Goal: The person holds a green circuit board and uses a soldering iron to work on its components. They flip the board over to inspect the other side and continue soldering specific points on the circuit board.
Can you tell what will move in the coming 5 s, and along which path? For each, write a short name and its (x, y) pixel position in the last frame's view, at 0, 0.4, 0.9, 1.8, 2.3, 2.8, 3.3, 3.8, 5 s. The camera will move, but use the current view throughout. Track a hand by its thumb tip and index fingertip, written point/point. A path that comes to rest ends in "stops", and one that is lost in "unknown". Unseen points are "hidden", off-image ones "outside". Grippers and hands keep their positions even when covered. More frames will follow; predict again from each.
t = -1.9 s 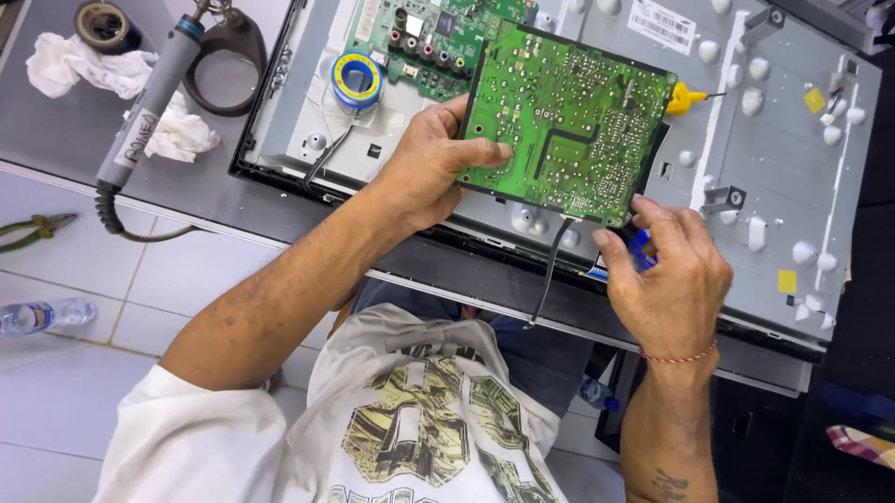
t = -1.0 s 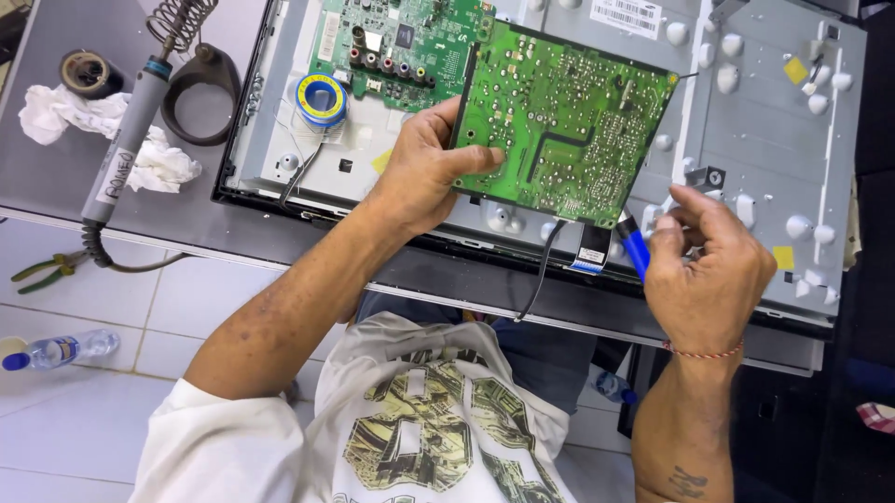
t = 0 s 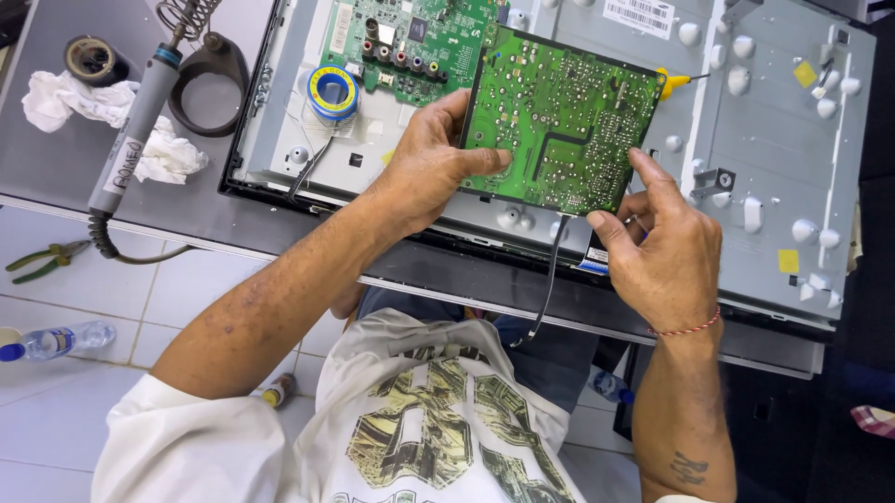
black and yellow screwdriver: (709, 301) (709, 301) (709, 301) (709, 301) (709, 301) (518, 442) (794, 276) (752, 181) (763, 191)
left hand: (513, 159)/(509, 117) (516, 156)/(513, 125) (520, 159)/(522, 125) (519, 165)/(515, 122) (515, 164)/(504, 134) (515, 163)/(511, 131) (523, 163)/(513, 128) (525, 160)/(520, 123) (534, 159)/(534, 126)
right hand: (595, 216)/(630, 152) (591, 214)/(627, 152) (586, 216)/(629, 155) (569, 220)/(619, 163) (746, 255)/(756, 248) (526, 421)/(505, 421) (760, 265)/(813, 213) (753, 192)/(783, 156) (635, 228)/(639, 210)

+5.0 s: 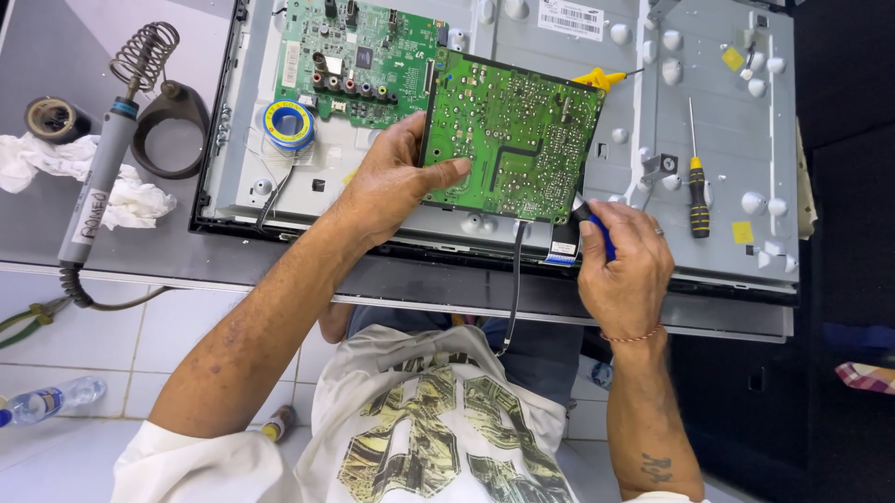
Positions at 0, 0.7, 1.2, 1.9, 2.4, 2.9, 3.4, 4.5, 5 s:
blue and silver desoldering pump: (587, 217) (561, 246) (561, 241) (583, 241) (585, 225) (585, 213) (587, 209) (584, 202) (584, 202)
left hand: (478, 164)/(475, 134) (481, 160)/(472, 133) (475, 165)/(467, 135) (473, 170)/(467, 135) (473, 174)/(467, 133) (473, 166)/(461, 127) (474, 163)/(460, 128) (474, 162)/(460, 124) (468, 165)/(452, 120)
right hand: (585, 218)/(587, 201) (547, 238)/(605, 194) (547, 241)/(592, 195) (572, 244)/(616, 199) (575, 223)/(592, 177) (560, 209)/(594, 161) (553, 216)/(593, 150) (556, 206)/(591, 149) (580, 227)/(616, 159)

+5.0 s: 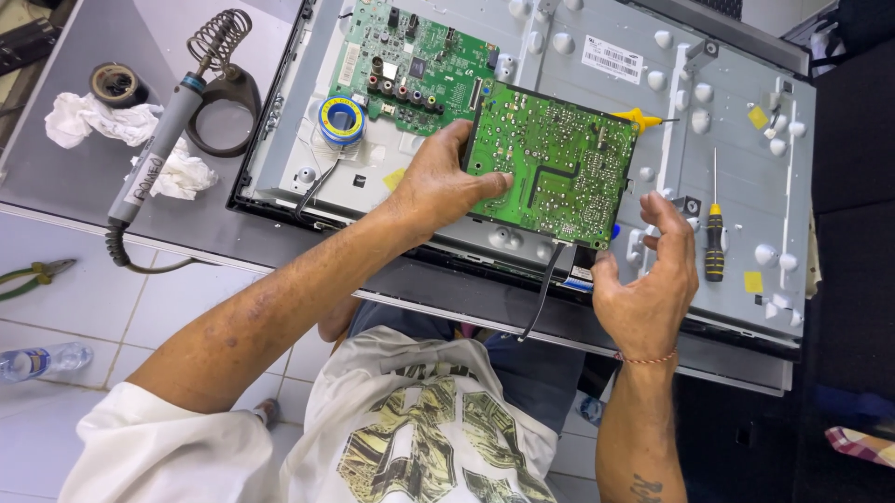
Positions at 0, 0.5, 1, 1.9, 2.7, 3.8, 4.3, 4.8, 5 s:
green and yellow circuit board: (548, 163) (553, 165) (550, 167) (551, 167) (547, 164) (564, 157) (697, 192) (657, 242) (640, 245)
left hand: (509, 183)/(499, 139) (504, 182)/(464, 91) (535, 229)/(513, 134) (523, 234)/(518, 169) (516, 231)/(517, 151) (496, 208)/(479, 115) (588, 237)/(583, 161) (620, 270)/(618, 234) (611, 267)/(611, 241)
right hand: (607, 255)/(652, 196) (547, 246)/(571, 207) (537, 228)/(555, 175) (527, 203)/(530, 159) (520, 211)/(549, 149) (559, 200)/(569, 172) (688, 240)/(716, 218) (677, 299)/(673, 245) (666, 299)/(702, 245)

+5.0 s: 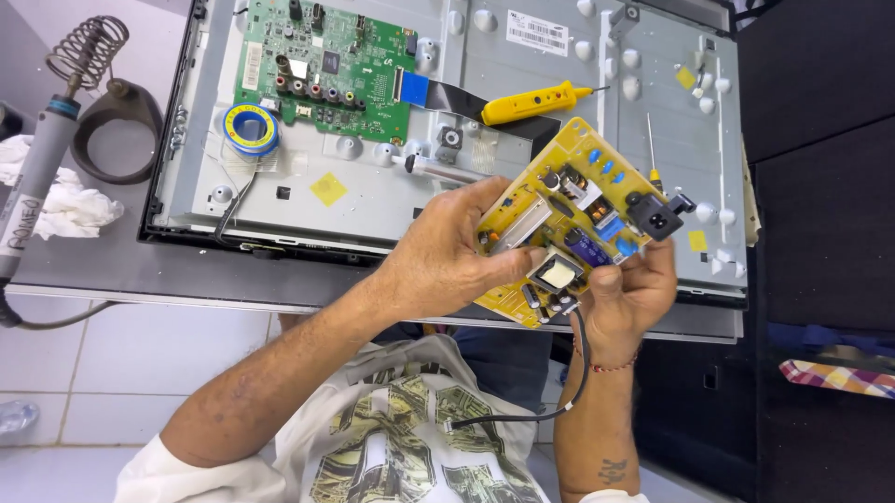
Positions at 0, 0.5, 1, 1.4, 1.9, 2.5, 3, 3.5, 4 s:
green and yellow circuit board: (571, 224) (558, 225) (548, 230) (541, 235) (537, 235) (507, 247) (500, 251) (513, 262) (507, 269)
dark blue cylindrical capacitor: (587, 249) (567, 248) (554, 254) (545, 255) (547, 258) (570, 279) (574, 299) (579, 296) (570, 305)
left hand: (541, 252)/(540, 223) (534, 262)/(533, 225) (518, 272)/(520, 228) (517, 273)/(517, 246) (511, 277)/(509, 240) (484, 257)/(481, 179) (481, 267)/(495, 196) (491, 287)/(517, 238) (492, 292)/(519, 244)
right hand: (602, 275)/(633, 213) (583, 257)/(586, 249) (573, 251)/(565, 242) (570, 257)/(550, 246) (575, 264)/(557, 248) (568, 283)/(581, 268) (557, 323)/(588, 286) (557, 318)/(578, 274) (553, 326)/(564, 278)

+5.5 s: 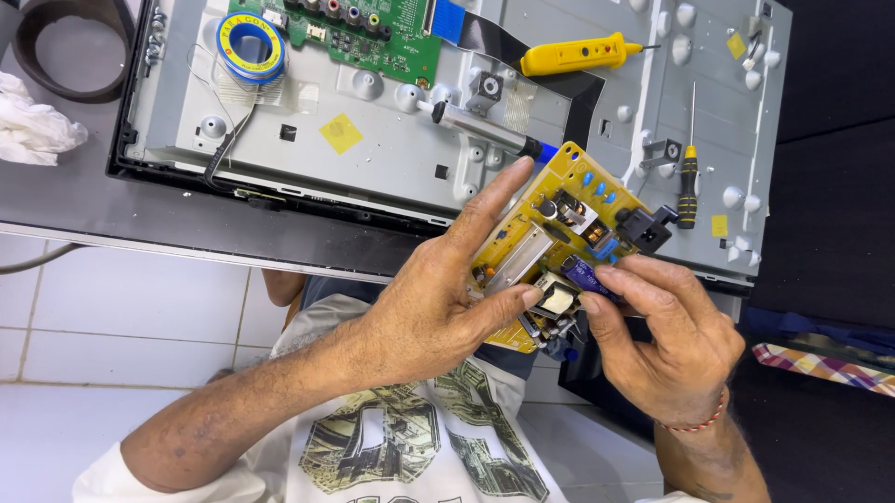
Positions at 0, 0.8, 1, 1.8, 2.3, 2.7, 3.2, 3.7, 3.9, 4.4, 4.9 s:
dark blue cylindrical capacitor: (586, 277) (606, 288) (601, 290) (581, 293) (571, 302) (567, 299) (610, 283) (597, 279) (597, 279) stops
left hand: (534, 287)/(523, 160) (529, 278)/(543, 172) (533, 276)/(562, 251) (558, 310)/(555, 283) (557, 297)/(553, 289) (554, 290)/(542, 290) (543, 286)/(536, 170) (547, 293)/(529, 167) (544, 294)/(528, 165) (545, 295)/(523, 167) (542, 298)/(524, 175)
right hand: (587, 290)/(606, 273) (607, 308)/(635, 281) (607, 305)/(616, 274) (588, 307)/(600, 286) (581, 316)/(592, 295) (578, 313)/(587, 292) (608, 294)/(629, 279) (594, 289)/(617, 278) (595, 287)/(616, 276) (593, 287)/(616, 276) (587, 291)/(604, 277)

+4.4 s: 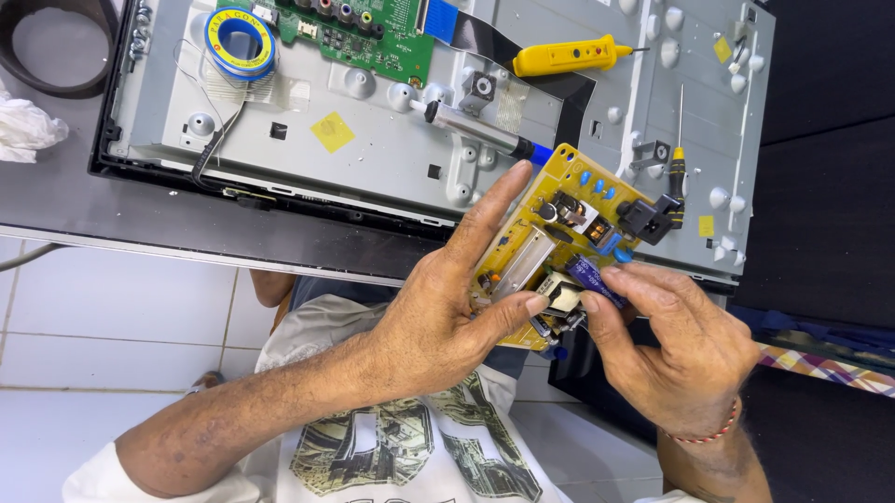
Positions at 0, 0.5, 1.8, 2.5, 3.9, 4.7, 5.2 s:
dark blue cylindrical capacitor: (589, 277) (584, 279) (582, 291) (574, 292) (581, 283) (575, 277) (585, 285)
left hand: (541, 293)/(519, 165) (538, 297)/(520, 174) (538, 305)/(520, 181) (537, 312)/(522, 189) (529, 298)/(504, 174) (526, 300)/(527, 225) (532, 308)/(531, 229)
right hand: (586, 286)/(609, 274) (580, 289)/(598, 276) (576, 297)/(583, 269) (574, 296)/(569, 266) (575, 289)/(594, 279) (582, 289)/(592, 276) (587, 296)/(602, 288)

